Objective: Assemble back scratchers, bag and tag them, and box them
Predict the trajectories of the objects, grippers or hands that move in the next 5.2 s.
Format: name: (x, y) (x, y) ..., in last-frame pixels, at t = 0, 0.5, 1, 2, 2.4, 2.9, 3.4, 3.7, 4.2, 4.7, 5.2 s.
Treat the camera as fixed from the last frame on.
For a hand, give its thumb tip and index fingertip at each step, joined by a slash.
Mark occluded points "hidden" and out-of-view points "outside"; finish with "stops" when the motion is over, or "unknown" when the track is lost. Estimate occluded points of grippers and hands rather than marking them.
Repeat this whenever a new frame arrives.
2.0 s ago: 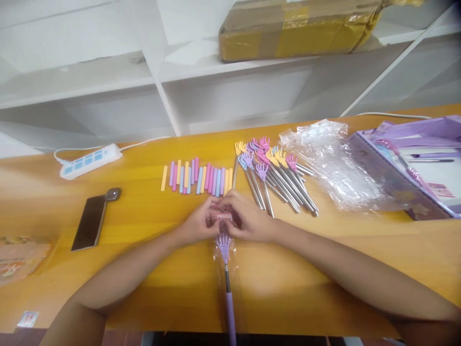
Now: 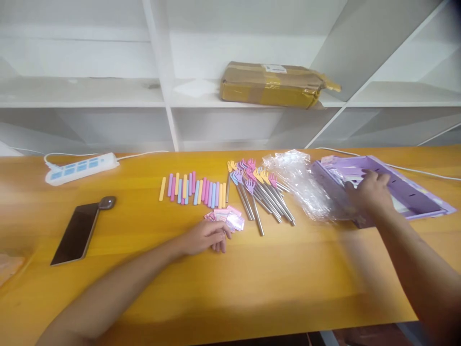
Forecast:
yellow-claw telescopic back scratcher: (273, 190) (273, 190) (273, 190) (311, 187) (268, 220) (263, 228) (259, 227) (258, 228) (258, 226) (250, 210) (248, 211)
yellow handle sleeve: (162, 188) (162, 188) (162, 188) (156, 181) (206, 227) (203, 229) (203, 231) (202, 231) (201, 230) (200, 223) (200, 223)
left hand: (227, 234)/(229, 240) (224, 238)/(225, 242) (206, 219)/(206, 228) (160, 183)/(160, 177) (210, 226)/(215, 219) (210, 229)/(213, 225) (213, 232)/(213, 229) (213, 232)/(211, 230) (213, 232)/(211, 229) (209, 222)/(204, 221) (201, 217)/(200, 220)
right hand: (342, 176)/(349, 173) (278, 192)/(281, 196) (276, 198)/(279, 200) (304, 183)/(298, 188) (271, 207)/(259, 218) (265, 217)/(256, 227) (261, 217)/(252, 226) (258, 221)/(249, 229) (256, 219)/(246, 228) (267, 208)/(266, 198) (271, 208)/(265, 205)

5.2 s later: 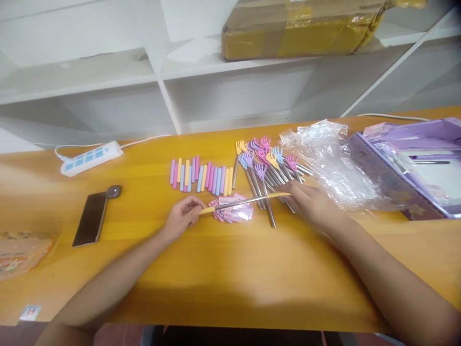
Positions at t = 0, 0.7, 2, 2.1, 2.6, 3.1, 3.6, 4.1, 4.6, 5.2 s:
yellow-claw telescopic back scratcher: (256, 199) (250, 197) (241, 214) (240, 215) (233, 222) (231, 226) (231, 180) (236, 154) (251, 112) (276, 106)
yellow handle sleeve: (202, 211) (201, 206) (199, 215) (201, 217) (202, 223) (204, 226) (197, 184) (203, 158) (110, 135) (63, 126)
left hand: (202, 206)/(201, 209) (191, 205)/(194, 207) (188, 213)/(193, 213) (189, 217)/(194, 216) (192, 222)/(195, 223) (194, 226)/(197, 227) (200, 191)/(201, 180) (205, 166)/(196, 177) (108, 135)/(119, 145) (72, 129)/(76, 135)
right hand: (284, 196)/(277, 192) (282, 196)/(280, 195) (259, 215)/(259, 218) (259, 216)/(257, 218) (255, 222)/(251, 225) (251, 226)/(253, 234) (260, 182)/(256, 180) (276, 149)/(275, 154) (396, 81)/(388, 86) (454, 93)/outside

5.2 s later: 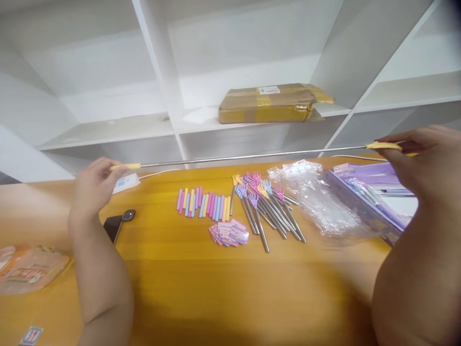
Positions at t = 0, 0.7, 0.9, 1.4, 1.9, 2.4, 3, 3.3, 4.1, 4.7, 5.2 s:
yellow-claw telescopic back scratcher: (254, 156) (251, 148) (263, 147) (262, 150) (258, 155) (229, 187) (229, 187) (228, 192) (263, 155) (263, 150) (274, 149)
yellow handle sleeve: (126, 166) (123, 159) (130, 164) (131, 166) (160, 169) (208, 188) (207, 188) (206, 191) (145, 168) (142, 164) (139, 166)
left hand: (126, 167)/(125, 170) (121, 160)/(121, 160) (130, 164)/(134, 159) (133, 166)/(136, 166) (161, 171)/(166, 170) (209, 190)/(210, 190) (206, 192)/(208, 190) (202, 194)/(203, 195) (143, 169)/(143, 171) (141, 166)/(142, 166) (136, 167)/(139, 165)
right hand: (374, 150)/(377, 140) (384, 143)/(371, 137) unknown

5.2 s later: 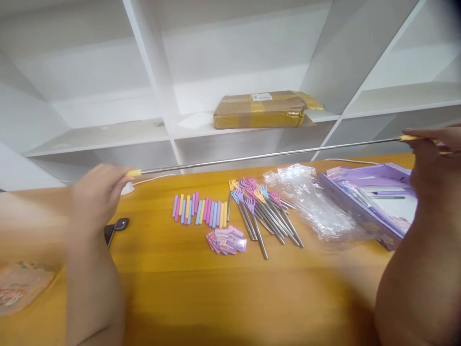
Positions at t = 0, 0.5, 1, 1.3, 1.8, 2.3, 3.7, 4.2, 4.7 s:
yellow-claw telescopic back scratcher: (269, 155) (256, 163) (223, 195) (223, 194) (224, 191) (227, 187) (268, 155) (267, 156) (265, 159)
yellow handle sleeve: (132, 173) (161, 181) (205, 196) (205, 196) (205, 194) (204, 191) (138, 170) (138, 170) (136, 176)
left hand: (129, 174)/(132, 173) (161, 187)/(163, 185) (203, 199)/(197, 203) (198, 199)/(199, 202) (201, 198)/(198, 202) (200, 193)/(198, 194) (139, 173)/(142, 173) (136, 173)/(140, 173) (135, 177)/(138, 176)

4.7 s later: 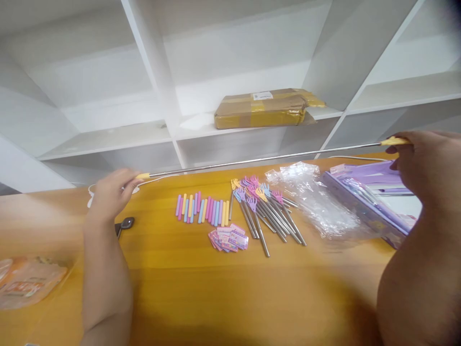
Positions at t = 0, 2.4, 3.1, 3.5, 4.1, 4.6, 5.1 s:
yellow-claw telescopic back scratcher: (265, 159) (214, 181) (235, 204) (241, 191) (255, 197) (236, 205) (234, 205)
yellow handle sleeve: (140, 177) (201, 187) (228, 206) hidden hidden hidden hidden
clear plastic sleeve bag: hidden hidden (231, 176) (212, 171) (132, 157) (138, 162) (141, 166)
left hand: (140, 178)/(143, 177) (201, 191)/(206, 186) (248, 227)/(245, 228) (240, 220)/(235, 226) (180, 178)/(186, 179) (179, 179)/(184, 183) (180, 179)/(184, 185)
right hand: (400, 147)/(391, 140) (299, 187)/(300, 179) (261, 190)/(262, 179) (232, 196)/(230, 203) (261, 206)/(252, 208) (243, 209)/(241, 205) (243, 208)/(239, 204)

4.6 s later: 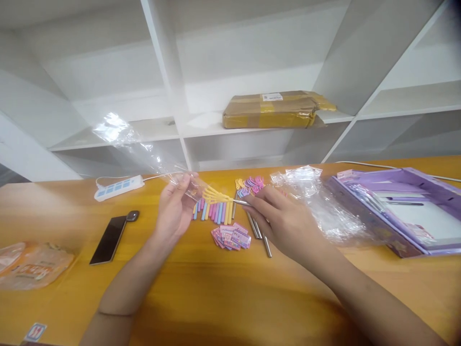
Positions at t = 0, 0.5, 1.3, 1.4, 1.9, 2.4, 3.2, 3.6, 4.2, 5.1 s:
yellow-claw telescopic back scratcher: (242, 203) (240, 202) (228, 185) (228, 184) (213, 191) (204, 186) (201, 184) (209, 188) (206, 192) (225, 243)
yellow handle sleeve: hidden hidden (254, 191) (253, 189) (239, 196) (229, 192) (215, 196) (222, 201) (222, 205) (230, 262)
clear plastic sleeve bag: (150, 155) (153, 159) (154, 167) (155, 166) (179, 181) (181, 179) (197, 181) (203, 180) (196, 183) (221, 231)
left hand: (189, 174)/(192, 178) (189, 174)/(192, 180) (194, 175)/(194, 176) (193, 175)/(193, 176) (218, 189)/(220, 190) (208, 182)/(211, 184) (223, 193)/(221, 189) (237, 208)/(237, 207) (243, 221)/(240, 217) (235, 279)/(236, 271)
right hand: (250, 207)/(247, 203) (250, 206)/(245, 202) (257, 196)/(262, 198) (260, 193)/(263, 198) (245, 200)/(246, 207) (252, 196)/(253, 205) (249, 217)/(244, 212) (242, 215)/(241, 218) (237, 211)/(245, 212) (239, 279)/(236, 290)

